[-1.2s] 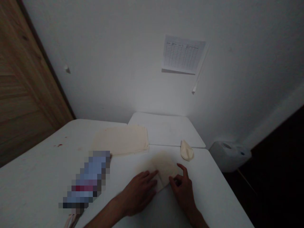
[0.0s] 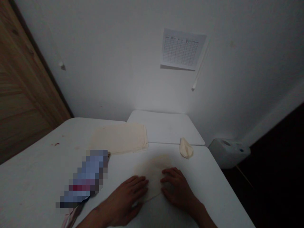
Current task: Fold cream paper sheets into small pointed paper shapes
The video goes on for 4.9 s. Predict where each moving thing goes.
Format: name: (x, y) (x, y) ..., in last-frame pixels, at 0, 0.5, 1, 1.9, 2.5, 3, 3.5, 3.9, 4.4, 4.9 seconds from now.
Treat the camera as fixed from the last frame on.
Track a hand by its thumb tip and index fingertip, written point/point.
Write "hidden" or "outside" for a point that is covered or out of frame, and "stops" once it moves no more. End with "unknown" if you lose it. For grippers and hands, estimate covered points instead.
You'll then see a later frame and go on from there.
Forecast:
left hand: (139, 206)/(152, 192) (140, 188)/(149, 186) (141, 186)/(148, 186) (151, 171)/(151, 174) stops
right hand: (165, 189)/(162, 183) (165, 191)/(161, 182) (162, 200)/(157, 171) (163, 200)/(159, 170) (163, 200)/(159, 173) (163, 200)/(157, 176) (162, 200)/(157, 175) (160, 187)/(157, 175) (155, 190)/(157, 176) (159, 198)/(157, 175)

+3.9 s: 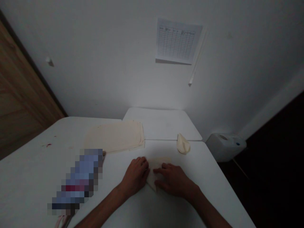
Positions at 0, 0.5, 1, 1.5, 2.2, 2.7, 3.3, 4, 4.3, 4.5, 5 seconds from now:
left hand: (148, 169)/(149, 170) (148, 169)/(148, 171) (148, 169)/(148, 171) (148, 169)/(148, 170) (148, 169)/(148, 170) (148, 169)/(148, 170) (147, 169)/(148, 170) (145, 171)/(148, 172) (144, 201)/(157, 193) (145, 201)/(158, 193) (138, 190)/(146, 182)
right hand: (157, 184)/(154, 173) (152, 187)/(154, 173) (156, 195)/(154, 172) (160, 199)/(154, 172) (155, 193)/(154, 173) (155, 194)/(153, 170) (155, 195)/(154, 168) (158, 196)/(154, 168) (157, 195)/(154, 168) (156, 194)/(154, 168) (159, 195)/(154, 169)

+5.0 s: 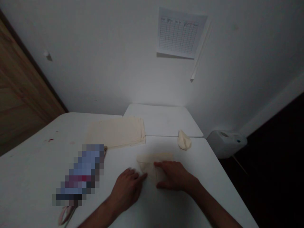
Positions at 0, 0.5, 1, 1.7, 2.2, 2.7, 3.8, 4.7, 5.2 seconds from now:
left hand: (139, 184)/(147, 176) (132, 174)/(136, 165) (150, 178)/(155, 175) (152, 177)/(155, 173) (155, 183)/(156, 172) (152, 179)/(156, 172) (151, 179)/(158, 174) (155, 181)/(156, 185) (152, 187)/(157, 189)
right hand: (159, 189)/(155, 164) (159, 190)/(155, 164) (159, 191)/(155, 163) (174, 169)/(171, 160) (173, 170)/(170, 161) (180, 173)/(173, 172) (180, 178)/(173, 183) (166, 172)/(165, 170) (162, 168)/(159, 162)

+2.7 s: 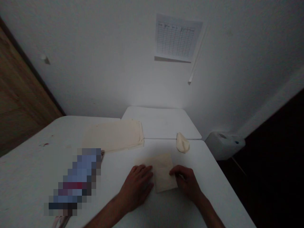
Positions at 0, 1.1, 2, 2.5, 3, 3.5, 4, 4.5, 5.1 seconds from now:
left hand: (150, 184)/(154, 177) (149, 184)/(156, 179) (154, 186)/(154, 189) (150, 192)/(155, 195) (150, 197)/(153, 197) (156, 186)/(153, 190) (154, 187)/(156, 183) (154, 188)/(157, 182) (153, 189)/(157, 179)
right hand: (178, 176)/(171, 176) (178, 183)/(171, 187) (164, 176)/(163, 174) (160, 172)/(157, 166) (159, 171)/(157, 164) (159, 169)/(157, 161) stops

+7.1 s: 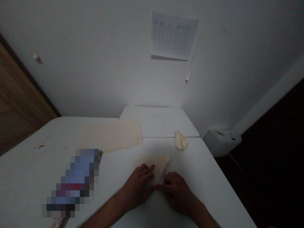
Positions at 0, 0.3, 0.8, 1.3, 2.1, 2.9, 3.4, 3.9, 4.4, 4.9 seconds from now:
left hand: (153, 188)/(154, 182) (151, 188)/(154, 183) (151, 188)/(155, 181) (151, 188)/(154, 181) (151, 187)/(155, 181) (150, 187)/(156, 177) (150, 185)/(155, 178) (141, 182)/(147, 175) (145, 167)/(146, 170) (146, 167)/(149, 159)
right hand: (164, 190)/(154, 188) (164, 187)/(158, 184) (171, 177)/(165, 173) (175, 170)/(170, 165) (167, 186)/(160, 178) (164, 190)/(155, 177) (166, 186)/(161, 168) (161, 180)/(158, 171) (156, 170)/(156, 172) (156, 167)/(155, 168)

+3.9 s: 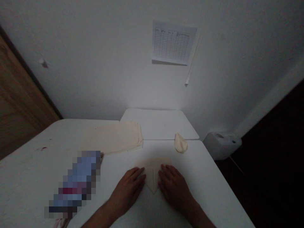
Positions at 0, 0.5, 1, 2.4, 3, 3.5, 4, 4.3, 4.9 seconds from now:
left hand: (142, 184)/(148, 177) (146, 170)/(147, 172) (147, 170)/(150, 162) (146, 169)/(149, 159) (146, 170)/(151, 161) (150, 168)/(151, 164) (151, 169)/(152, 165) (151, 169)/(150, 170) (149, 170)/(152, 170)
right hand: (161, 183)/(158, 173) (157, 172)/(157, 174) (157, 170)/(156, 171) (157, 169)/(156, 157) (158, 167)/(159, 164) (157, 166)/(157, 167) (158, 166)/(158, 168) (158, 166)/(158, 168) (158, 170)/(156, 169)

